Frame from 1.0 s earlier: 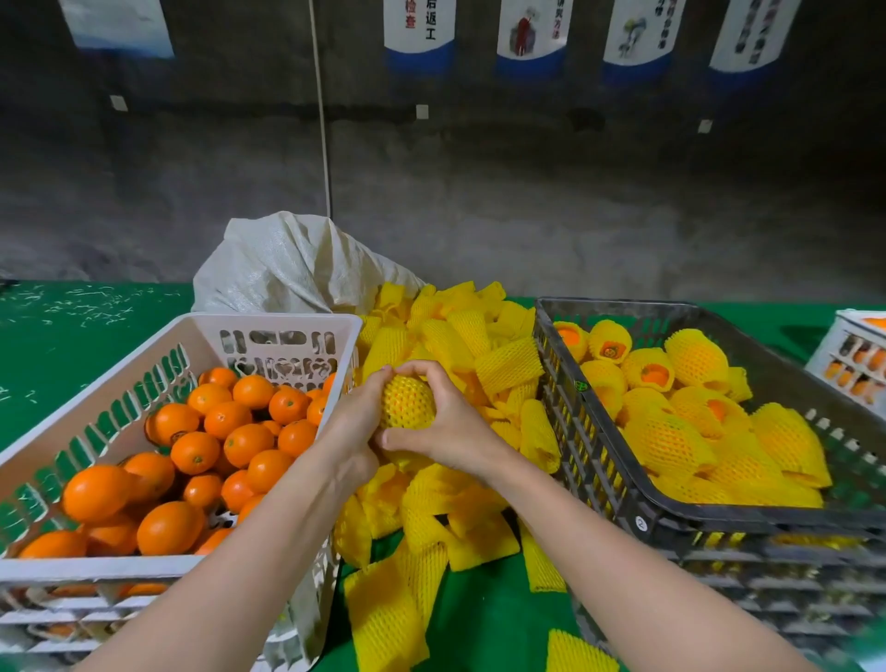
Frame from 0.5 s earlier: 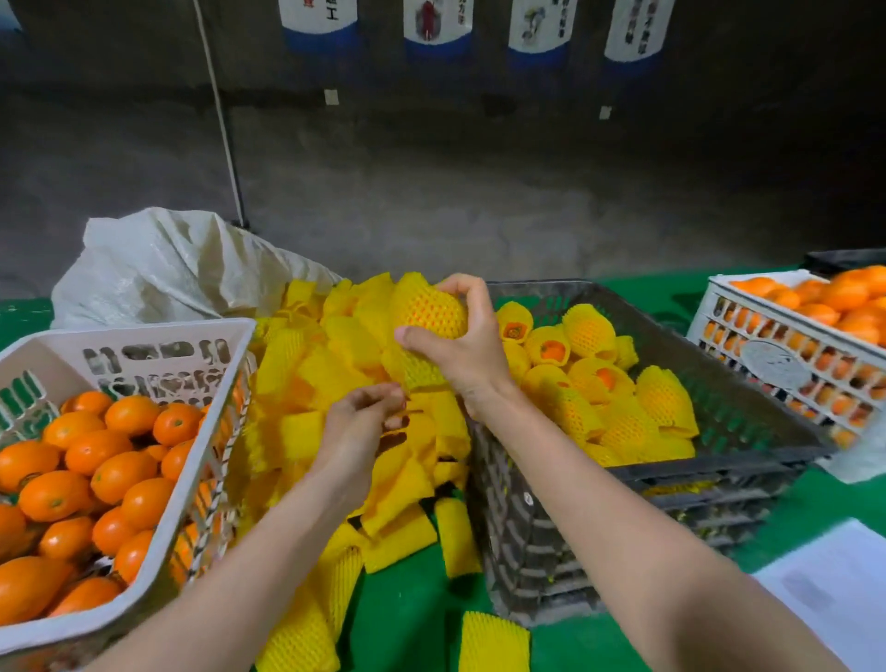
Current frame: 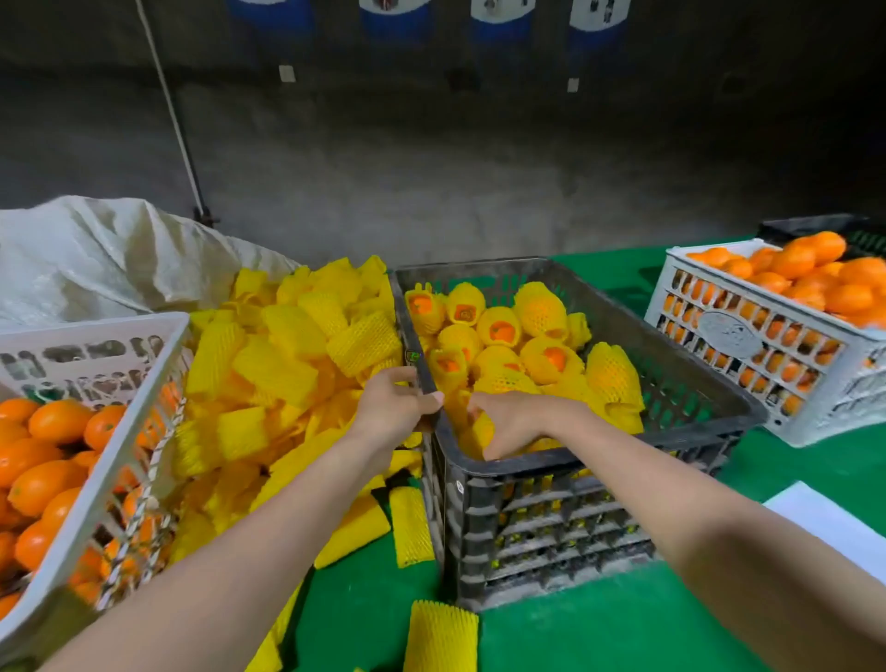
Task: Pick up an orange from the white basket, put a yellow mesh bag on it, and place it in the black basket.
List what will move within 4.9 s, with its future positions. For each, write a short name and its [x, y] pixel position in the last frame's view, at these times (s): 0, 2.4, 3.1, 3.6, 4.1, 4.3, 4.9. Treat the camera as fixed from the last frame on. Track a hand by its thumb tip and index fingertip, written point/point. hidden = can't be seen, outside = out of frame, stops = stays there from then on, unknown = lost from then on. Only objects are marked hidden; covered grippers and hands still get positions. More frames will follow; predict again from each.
orange: hidden outside outside outside outside outside [101, 417]
yellow mesh sleeve: hidden outside outside outside outside [32, 476] [115, 435]
left hand: [444, 394]/[417, 371] outside outside outside/[28, 410] [91, 456]/[88, 399] [51, 416]/[86, 382] [127, 382]/[193, 393]
right hand: [479, 460]/[464, 409] outside outside [16, 395]/[1, 415] [35, 386]/[11, 398] [98, 379]/[85, 394] [175, 346]/[177, 388]

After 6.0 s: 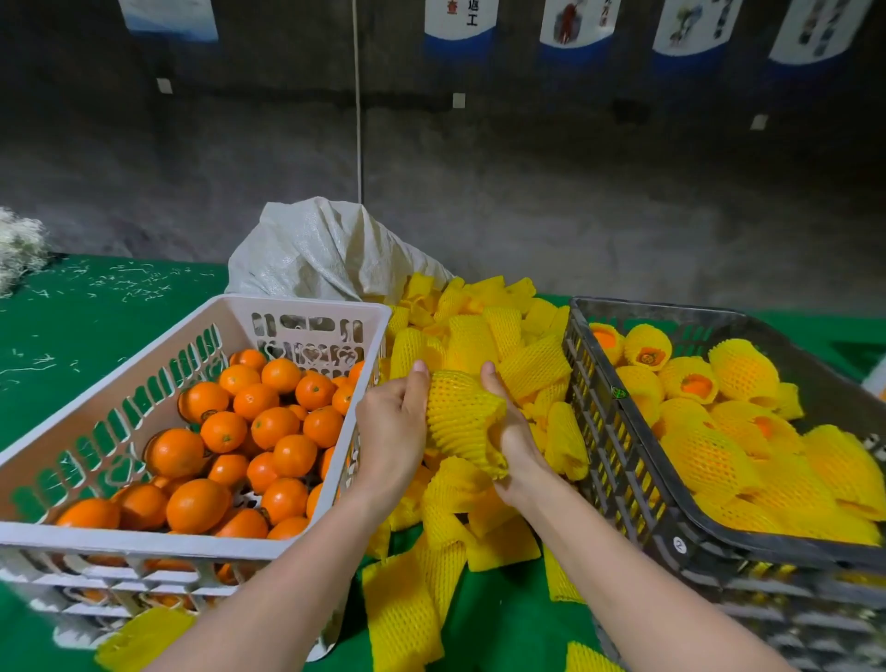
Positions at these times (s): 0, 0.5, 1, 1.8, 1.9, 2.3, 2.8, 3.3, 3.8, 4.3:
orange: [460, 412] [495, 432] [532, 435] [724, 475] [708, 481] [729, 498] hidden hidden hidden hidden
yellow mesh sleeve: [465, 417] [495, 429] [532, 439] [724, 475] [708, 481] [729, 498] hidden hidden hidden hidden
yellow mesh sleeve: [533, 367] [533, 367] [533, 367] [533, 367] [533, 367] [533, 367] [527, 374] [428, 387] [277, 453] [274, 451]
left hand: [421, 359]/[416, 418] [468, 360]/[469, 401] [523, 385]/[539, 405] [626, 434]/[658, 445] [626, 439]/[659, 448] [548, 404]/[570, 402] [405, 390]/[420, 384] [420, 381]/[412, 387] unknown
right hand: [477, 363]/[444, 385] [500, 382]/[487, 394] [539, 385]/[527, 387] [685, 500]/[678, 450] [678, 508]/[659, 455] [604, 349]/[601, 341] [542, 356]/[536, 350] [423, 353]/[418, 330] [283, 393]/[285, 401] [287, 386]/[290, 397]

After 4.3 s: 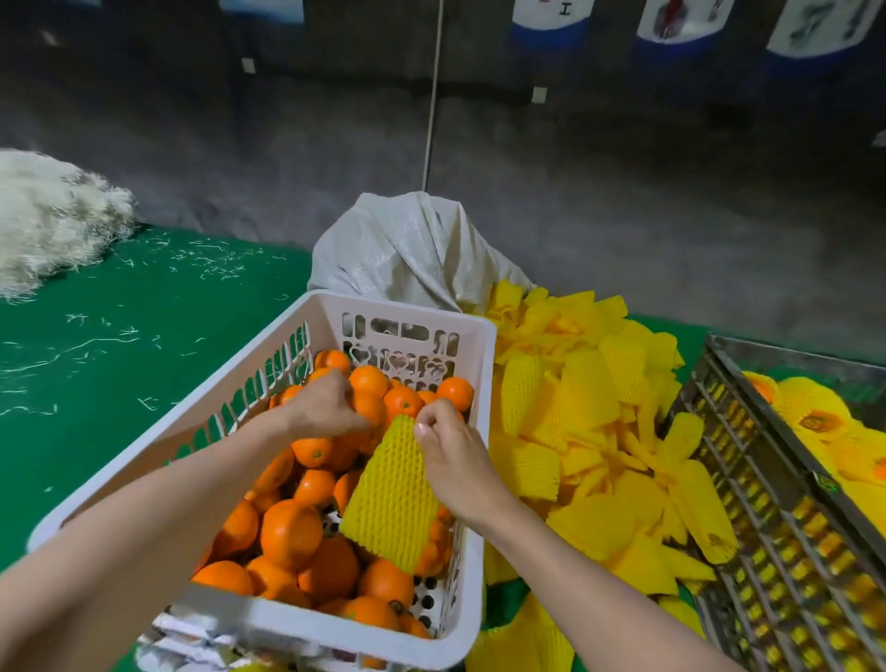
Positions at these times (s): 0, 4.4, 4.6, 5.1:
orange: [363, 413] outside outside outside
yellow mesh sleeve: [393, 495] outside outside outside
left hand: [369, 422]/[353, 391] [791, 511]/[781, 488] outside outside
right hand: [413, 419]/[415, 433] [877, 464]/outside outside [868, 479]/outside

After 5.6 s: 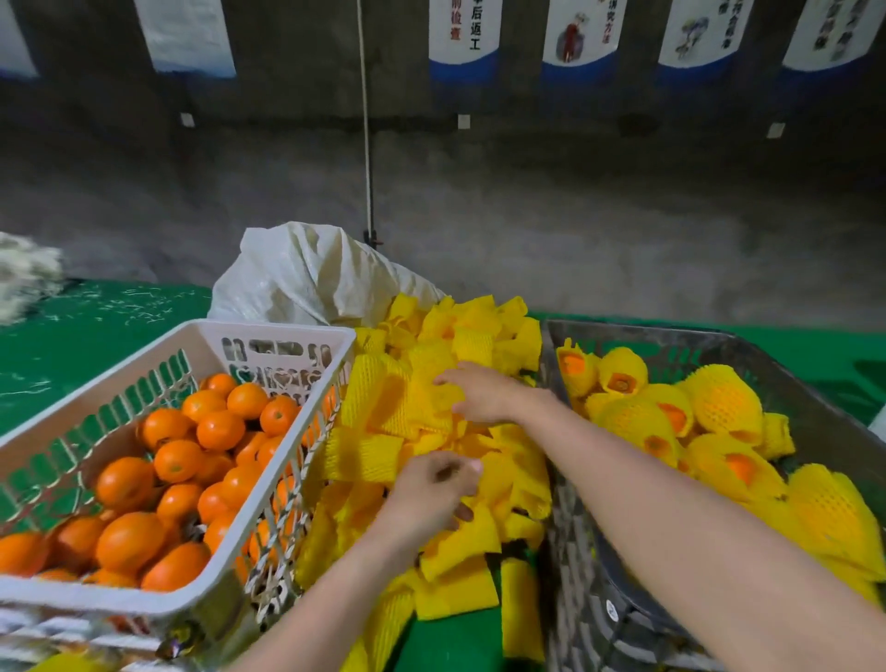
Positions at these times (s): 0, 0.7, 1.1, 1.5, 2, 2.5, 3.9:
orange: hidden hidden hidden [198, 427] [227, 407] [215, 395] [382, 458]
yellow mesh sleeve: [433, 381] [360, 402] [246, 412] [193, 476] [200, 476] [191, 495] [403, 460]
left hand: [478, 458]/[481, 474] [342, 387]/[346, 380] [242, 387]/[216, 402] [196, 416]/[189, 413] [233, 418]/[223, 398] [207, 369]/[255, 389] [358, 417]/[358, 420]
right hand: [452, 400]/[435, 373] [371, 393]/[380, 343] [247, 385]/[260, 378] [208, 437]/[209, 430] [215, 436]/[219, 408] [196, 445]/[164, 441] [416, 401]/[411, 440]

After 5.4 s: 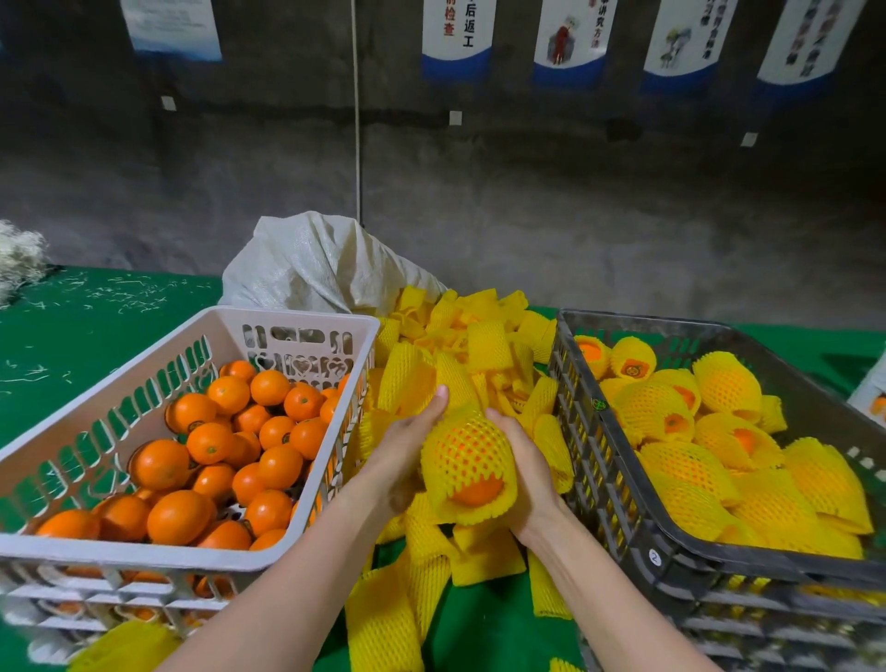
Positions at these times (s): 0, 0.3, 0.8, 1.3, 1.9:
orange: [469, 463] [472, 469] [473, 459] [642, 414] [689, 336]
yellow mesh sleeve: [469, 467] [472, 479] [473, 459] [645, 419] [689, 336]
left hand: [449, 386]/[459, 421] [479, 407]/[498, 426] [458, 405]/[471, 428] [577, 405]/[605, 411] [709, 500]/[706, 459]
right hand: [479, 408]/[454, 416] [467, 402]/[472, 426] [445, 483]/[461, 419] [642, 412]/[635, 369] [672, 344]/[697, 319]

